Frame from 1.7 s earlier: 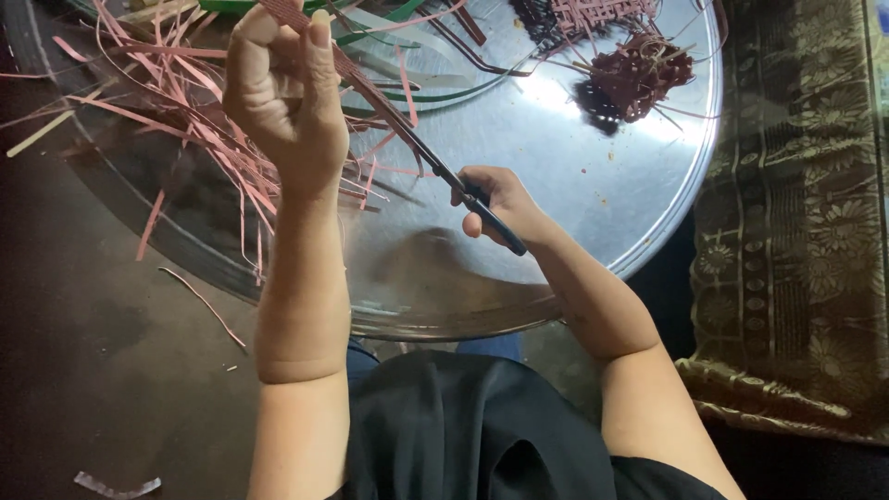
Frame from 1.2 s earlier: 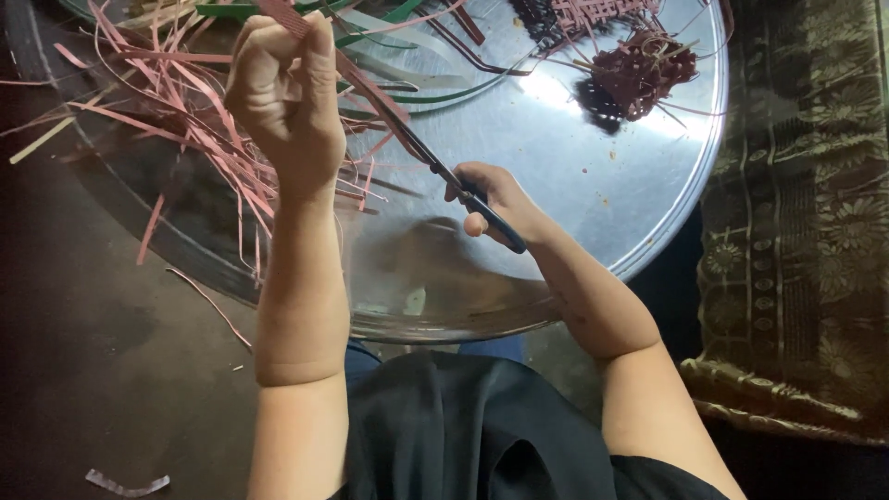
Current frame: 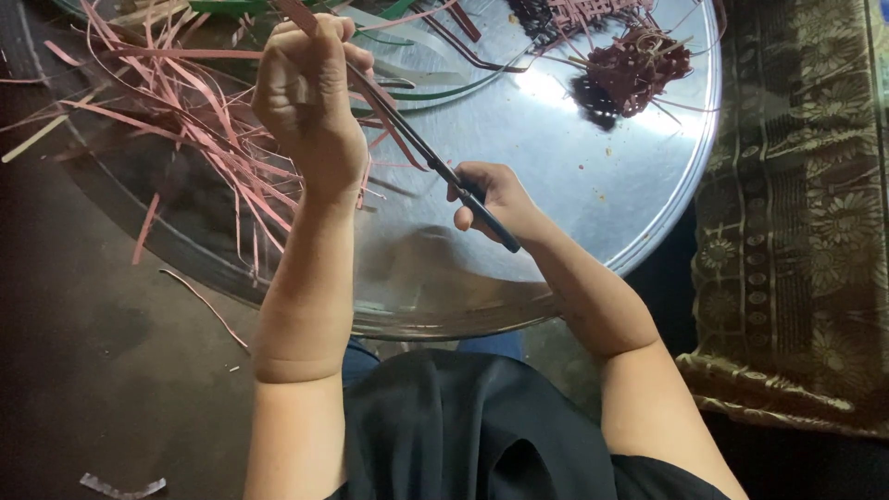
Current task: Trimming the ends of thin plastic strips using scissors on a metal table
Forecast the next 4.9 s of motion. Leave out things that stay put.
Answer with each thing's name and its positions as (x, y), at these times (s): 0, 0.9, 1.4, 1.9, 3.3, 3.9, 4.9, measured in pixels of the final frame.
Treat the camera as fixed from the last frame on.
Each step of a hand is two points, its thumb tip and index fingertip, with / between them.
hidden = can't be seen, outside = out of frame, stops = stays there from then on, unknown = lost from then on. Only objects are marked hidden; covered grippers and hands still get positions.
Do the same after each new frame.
pink plastic strip: (356, 76) (335, 79) (329, 82) (327, 83) (361, 68) (354, 71) (385, 74)
left hand: (325, 38)/(343, 49) (294, 35)/(305, 80) (292, 41)/(305, 75) (285, 40)/(301, 67) (327, 41)/(326, 55) (309, 34)/(309, 49) (359, 52)/(358, 69)
right hand: (463, 218)/(455, 205) (483, 227)/(441, 204) (476, 231)/(450, 213) (468, 231)/(457, 210) (489, 219)/(450, 198) (475, 223)/(455, 205) (480, 223)/(453, 210)

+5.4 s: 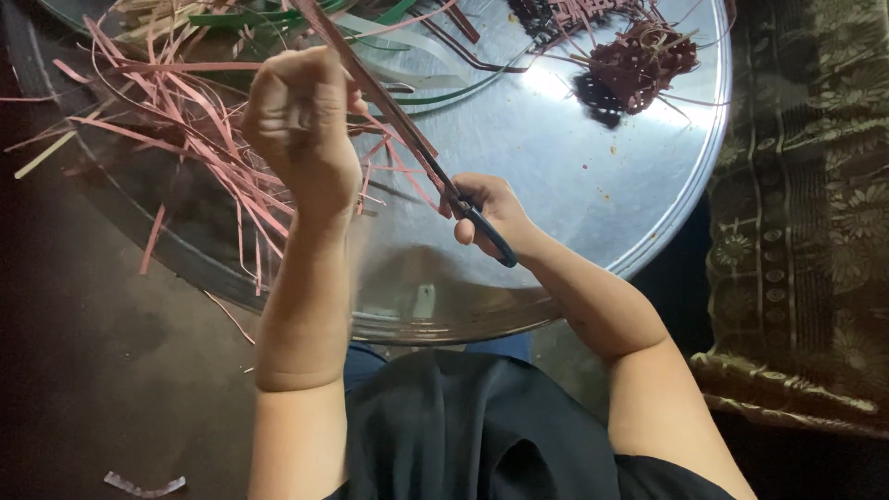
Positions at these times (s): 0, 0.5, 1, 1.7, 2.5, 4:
dark-handled scissors: (449, 192) (445, 192) (452, 188) (451, 186) (457, 183) (452, 150)
pink plastic strip: (364, 81) (349, 102) (379, 111) (374, 104) (406, 117) (418, 105)
left hand: (333, 65)/(337, 72) (293, 49)/(303, 71) (333, 63)/(334, 93) (307, 65)/(296, 25) (358, 79)/(347, 49) (402, 59)/(399, 30)
right hand: (467, 230)/(453, 220) (466, 239)/(446, 213) (470, 238)/(459, 213) (469, 236)/(460, 211) (478, 227)/(457, 208) (451, 192)/(459, 183)

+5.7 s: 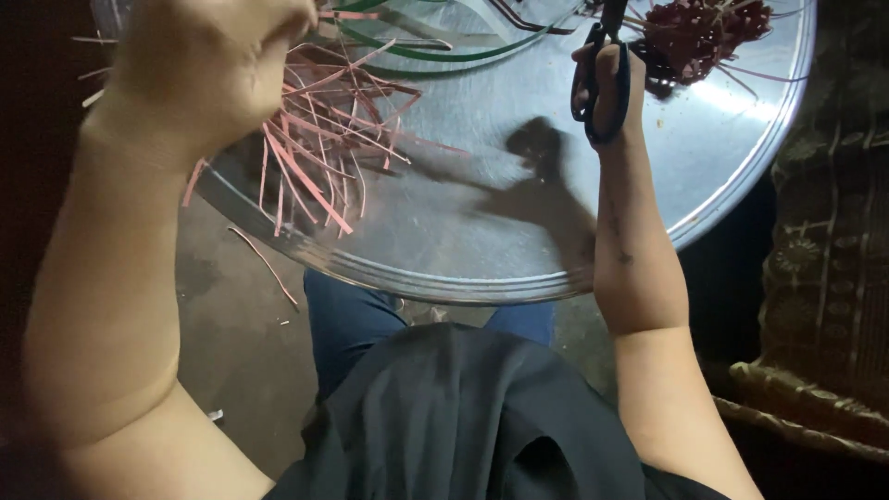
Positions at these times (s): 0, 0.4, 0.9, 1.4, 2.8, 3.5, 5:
dark-handled scissors: (608, 49) (626, 53) (614, 30) (622, 32) (516, 83) (466, 111) (480, 105)
left hand: (281, 15)/(278, 47) (416, 66)/(416, 21) outside outside outside outside outside
right hand: (610, 48)/(573, 62) (627, 31)/(596, 48) (587, 28)/(596, 46) (606, 16)/(606, 56) (508, 126)/(502, 88) (494, 175)/(458, 137) (502, 170)/(465, 125)

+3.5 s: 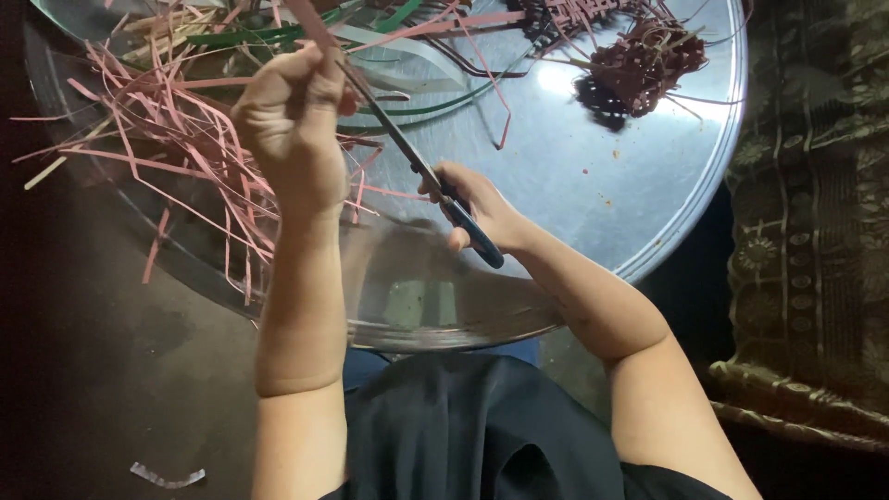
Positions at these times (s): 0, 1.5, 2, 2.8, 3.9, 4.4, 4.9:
pink plastic strip: (314, 25) (351, 30) (348, 33) (353, 40) (269, 87) (299, 86) (291, 86)
left hand: (331, 62)/(340, 66) (367, 74)/(377, 68) (365, 95)/(372, 64) (353, 74)/(347, 47) (221, 45)/(228, 56) (265, 49)/(263, 53) (253, 48)/(255, 62)
right hand: (460, 241)/(423, 196) (468, 237)/(429, 184) (471, 229)/(439, 197) (458, 223)/(445, 199) (451, 237)/(436, 216) (455, 239)/(440, 219) (440, 240)/(441, 219)

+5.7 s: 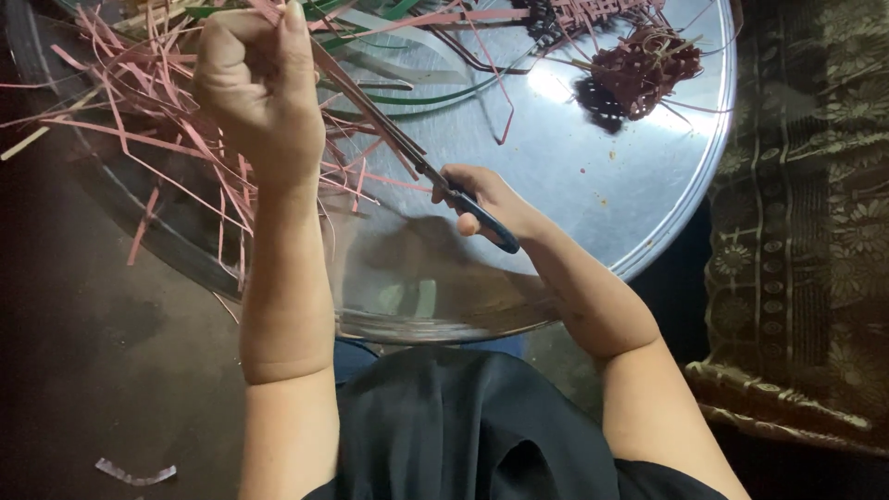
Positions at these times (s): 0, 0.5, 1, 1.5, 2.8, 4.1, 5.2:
pink plastic strip: (321, 56) (319, 59) (310, 59) (276, 61) (311, 59) (304, 63) (306, 46)
left hand: (289, 9)/(286, 50) (283, 15)/(284, 60) (274, 14)/(276, 58) (210, 0)/(216, 42) (279, 11)/(271, 48) (268, 8)/(261, 68) (245, 0)/(266, 30)
right hand: (469, 219)/(438, 205) (465, 219)/(439, 208) (451, 220)/(445, 210) stops

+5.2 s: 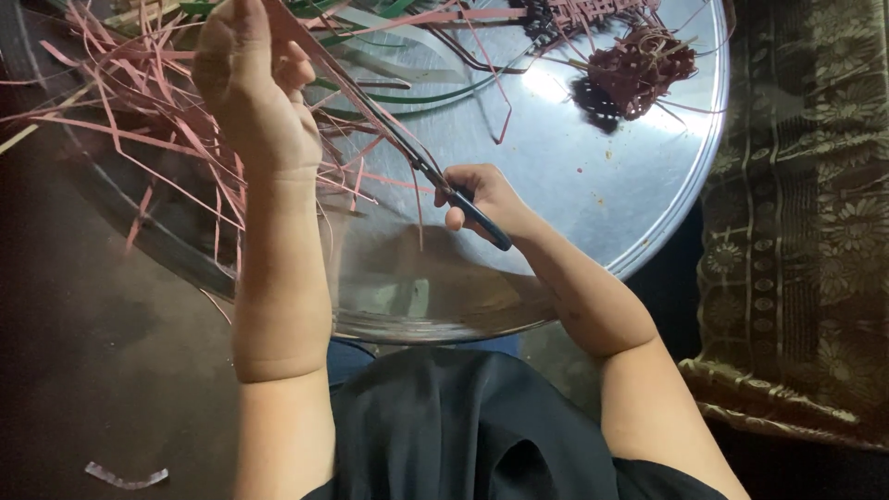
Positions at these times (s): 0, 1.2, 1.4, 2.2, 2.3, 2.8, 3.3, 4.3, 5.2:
pink plastic strip: (308, 44) (307, 56) (343, 61) (347, 68) (343, 67) (289, 72) (337, 72) (310, 70) (309, 66)
left hand: outside/(268, 28) outside (304, 16)/(302, 44) (314, 33)/(322, 58) (309, 30)/(322, 62) (227, 6)/outside (293, 16)/(298, 24) (237, 11)/(248, 24) (261, 6)/(274, 38)
right hand: (453, 217)/(443, 208) (472, 216)/(443, 200) (477, 214)/(443, 196) (461, 218)/(443, 206) (460, 215)/(444, 205) (452, 224)/(440, 217) (473, 220)/(441, 208) (456, 221)/(449, 213) (459, 221)/(443, 213)

